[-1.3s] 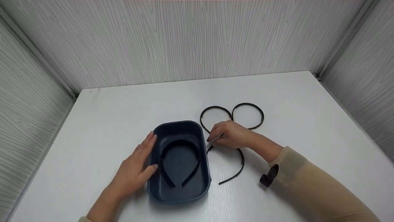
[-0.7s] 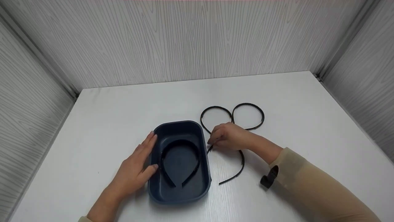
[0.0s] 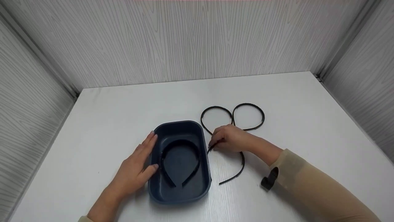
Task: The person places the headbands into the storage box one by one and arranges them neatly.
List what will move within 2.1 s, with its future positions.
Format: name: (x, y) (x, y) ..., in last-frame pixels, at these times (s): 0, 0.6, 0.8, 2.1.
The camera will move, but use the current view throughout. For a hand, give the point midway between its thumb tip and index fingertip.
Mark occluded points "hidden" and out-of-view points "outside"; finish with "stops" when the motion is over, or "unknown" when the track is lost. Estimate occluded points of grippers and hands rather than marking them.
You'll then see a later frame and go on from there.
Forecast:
thin black toothed headband: (225, 161) (225, 161) (225, 161) (235, 152)
right hand: (209, 145) (210, 145) (210, 145) (218, 136)

